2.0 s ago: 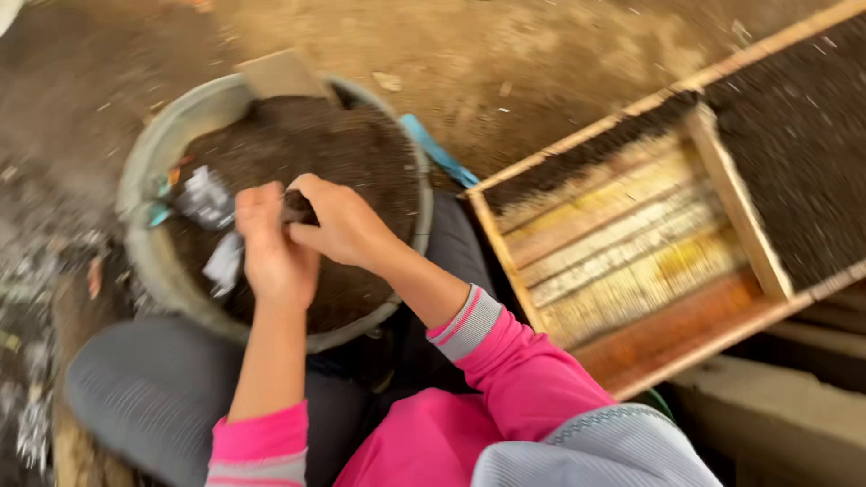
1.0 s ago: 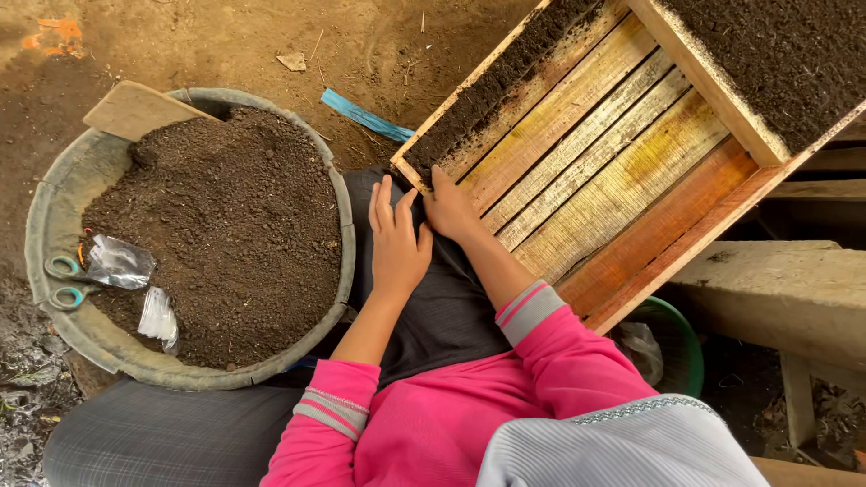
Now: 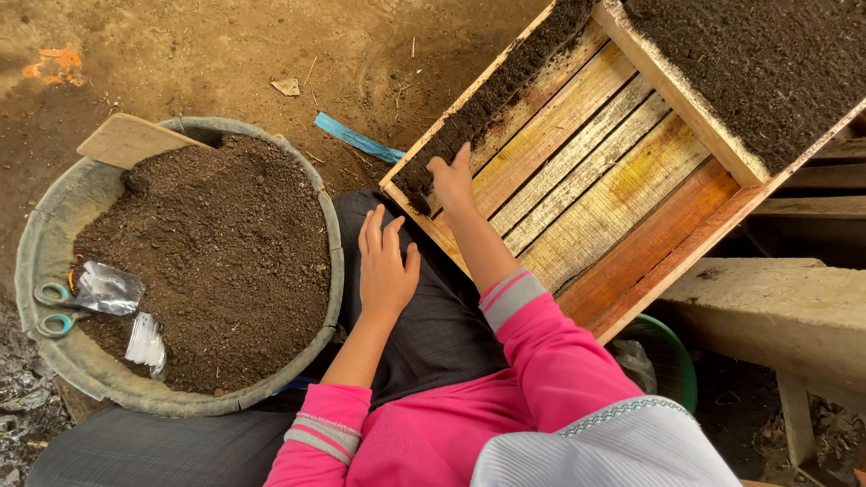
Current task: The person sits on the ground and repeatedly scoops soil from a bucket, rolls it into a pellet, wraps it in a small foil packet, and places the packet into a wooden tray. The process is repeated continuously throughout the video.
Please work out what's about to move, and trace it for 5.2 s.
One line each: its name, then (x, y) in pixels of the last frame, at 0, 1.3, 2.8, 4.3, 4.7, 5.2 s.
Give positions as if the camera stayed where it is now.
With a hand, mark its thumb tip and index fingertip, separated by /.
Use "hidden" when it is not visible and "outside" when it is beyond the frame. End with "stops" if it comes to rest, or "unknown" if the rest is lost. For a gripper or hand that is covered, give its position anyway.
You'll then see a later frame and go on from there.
small plastic soil bag: hidden hidden hidden (22, 327) (60, 339) (120, 318)
left hand: (410, 245)/(403, 221) (416, 245)/(405, 222) (414, 237)/(402, 217) (107, 297)/(105, 292) (147, 294)/(154, 298) (133, 304)/(133, 306)
right hand: (429, 170)/(466, 149) (490, 77)/(537, 75) (521, 54)/(541, 54) (120, 279)/(122, 262) (149, 301)/(151, 286) (189, 272)/(204, 254)

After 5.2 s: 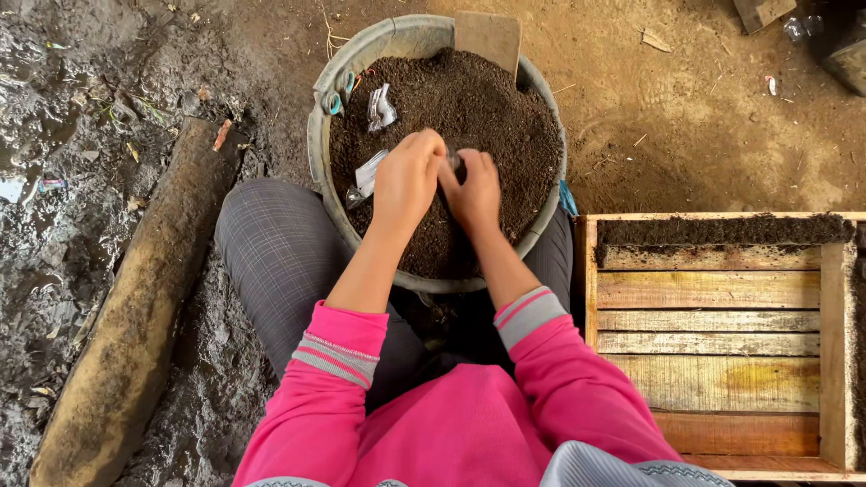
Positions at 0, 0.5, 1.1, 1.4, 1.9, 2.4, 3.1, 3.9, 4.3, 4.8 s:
small plastic soil bag: (453, 161) (467, 160) (455, 155) (430, 166) (456, 169) (454, 163) (645, 255) (608, 253) stops
stack of small clear plastic bags: (367, 177) (367, 177) (367, 177) (367, 177) (367, 177) (367, 177) (367, 177) (380, 160) (378, 164) (372, 168)
left hand: (432, 154)/(437, 156) (460, 177)/(462, 161) (412, 128)/(428, 144) (409, 136)/(439, 160) (436, 133)/(460, 165) (434, 137)/(455, 160) (591, 283)/(615, 246) (372, 149)/(372, 147) (377, 165)/(375, 164) (398, 156)/(397, 140)
right hand: (447, 160)/(460, 157) (512, 114)/(497, 128) (437, 153)/(446, 139) (443, 159)/(444, 156) (514, 81)/(500, 109) (480, 114)/(486, 105) (625, 261)/(641, 258) (450, 165)/(448, 157) (426, 166)/(427, 153) (435, 153)/(434, 148)

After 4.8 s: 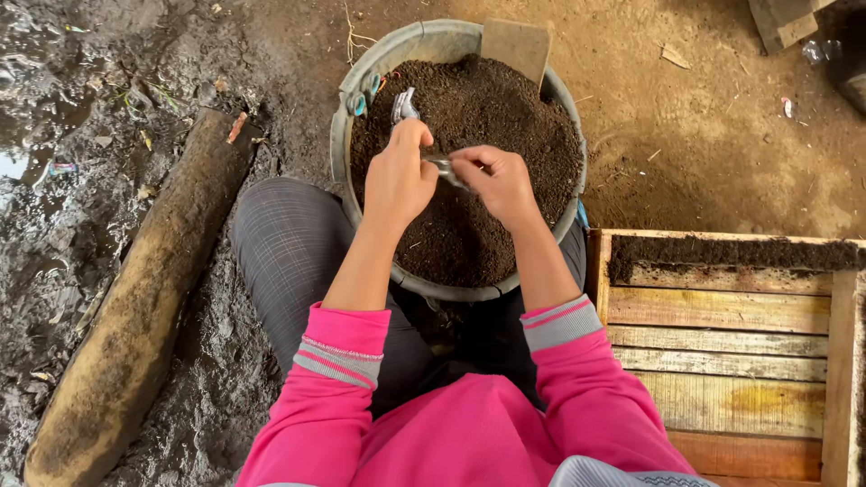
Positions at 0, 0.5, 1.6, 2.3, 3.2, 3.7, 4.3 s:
small plastic soil bag: (444, 168) (474, 164) (454, 160) (488, 200) (574, 210) (637, 274) (639, 272)
small plastic soil bag: hidden (444, 137) (469, 178) (482, 168) stops
left hand: (422, 163)/(424, 148) (463, 164)/(471, 157) (417, 140)/(446, 153) (470, 171)/(490, 199) (558, 190)/(532, 171) (604, 323)/(619, 302) (456, 162)/(447, 139)
right hand: (458, 162)/(457, 157) (498, 159)/(488, 168) (449, 161)/(461, 138) (561, 131)/(546, 152) (548, 221)/(567, 200) (621, 278)/(635, 273) (496, 169)/(501, 160)

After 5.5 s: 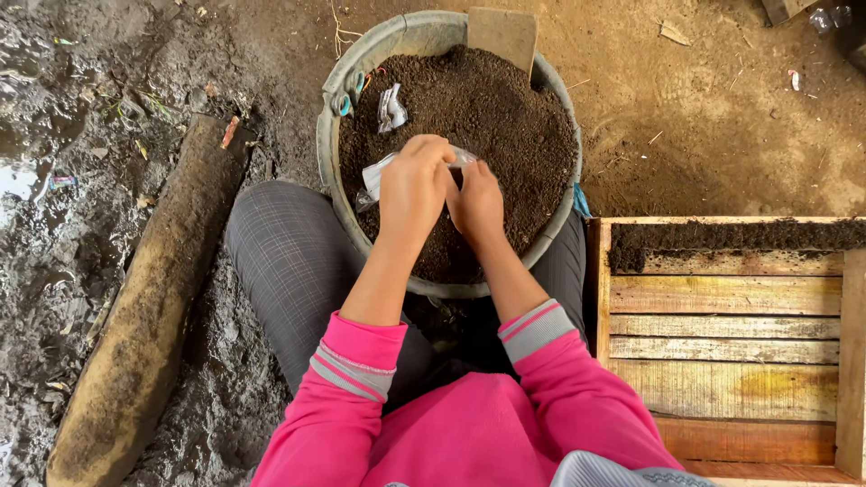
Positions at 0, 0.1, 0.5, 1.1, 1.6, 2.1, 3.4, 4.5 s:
small plastic soil bag: (460, 158) (454, 142) (484, 174) (466, 169) (488, 138) (421, 162) (519, 168) (651, 261)
left hand: (437, 154)/(445, 159) (438, 154)/(448, 152) (474, 188)/(478, 172) (430, 141)/(441, 149) (488, 181)/(481, 166) (403, 143)/(428, 159) (503, 145)/(503, 144) (387, 164)/(383, 155)
right hand: (447, 171)/(461, 165) (456, 160)/(461, 166) (537, 127)/(522, 145) (451, 173)/(458, 148) (487, 146)/(489, 108) (450, 202)/(460, 201) (497, 187)/(513, 153) (472, 177)/(472, 161)

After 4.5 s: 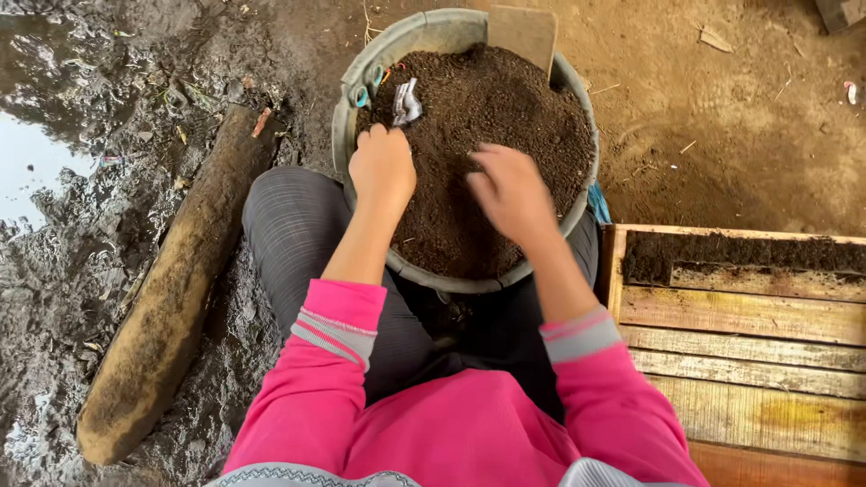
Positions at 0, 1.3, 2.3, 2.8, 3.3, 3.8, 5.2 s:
small plastic soil bag: hidden (473, 156) (445, 162) (456, 170) (489, 188) (492, 178) (677, 274)
left hand: (400, 157)/(397, 148) (462, 154)/(469, 148) (417, 140)/(451, 151) (432, 137)/(465, 168) (472, 158)/(497, 192) (472, 165)/(482, 179) (475, 156)/(472, 130)
right hand: (481, 174)/(483, 158) (516, 139)/(500, 154) (453, 155)/(467, 137) (494, 173)/(495, 192) (533, 132)/(518, 149) (485, 197)/(513, 148) (506, 160)/(511, 140)

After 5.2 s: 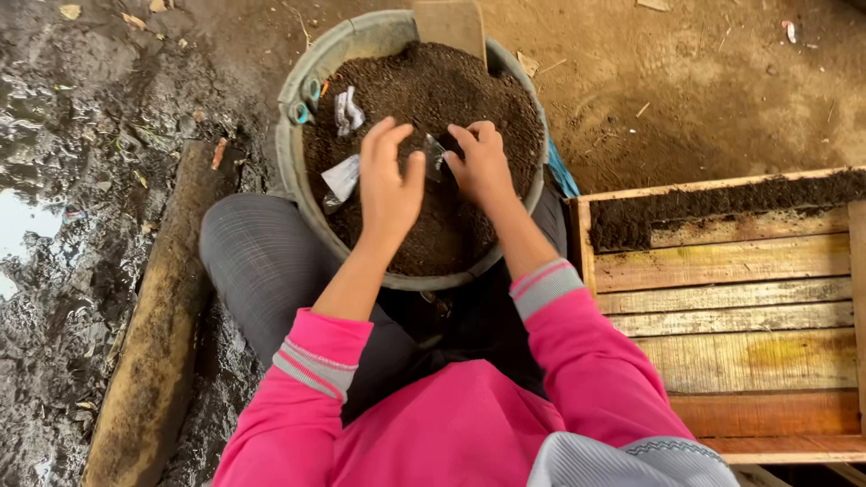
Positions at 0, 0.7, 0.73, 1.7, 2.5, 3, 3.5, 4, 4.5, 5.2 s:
small plastic soil bag: (434, 154) (427, 177) (426, 176) (437, 172) (378, 165) (412, 168) (420, 169) (566, 175) (646, 220) (649, 242)
left hand: (419, 154)/(411, 128) (419, 178)/(404, 149) (414, 178)/(403, 149) (430, 184)/(431, 171) (353, 151)/(383, 156) (393, 151)/(420, 170) (398, 154)/(426, 171) (507, 177)/(473, 143) (596, 305)/(609, 265) (351, 173)/(339, 176)
right hand: (455, 152)/(456, 131) (428, 187)/(439, 184) (427, 191)/(437, 185) (476, 125)/(460, 138) (392, 136)/(398, 138) (459, 110)/(449, 120) (424, 119)/(422, 106) (546, 187)/(563, 172) (641, 229)/(648, 224) (377, 159)/(381, 158)

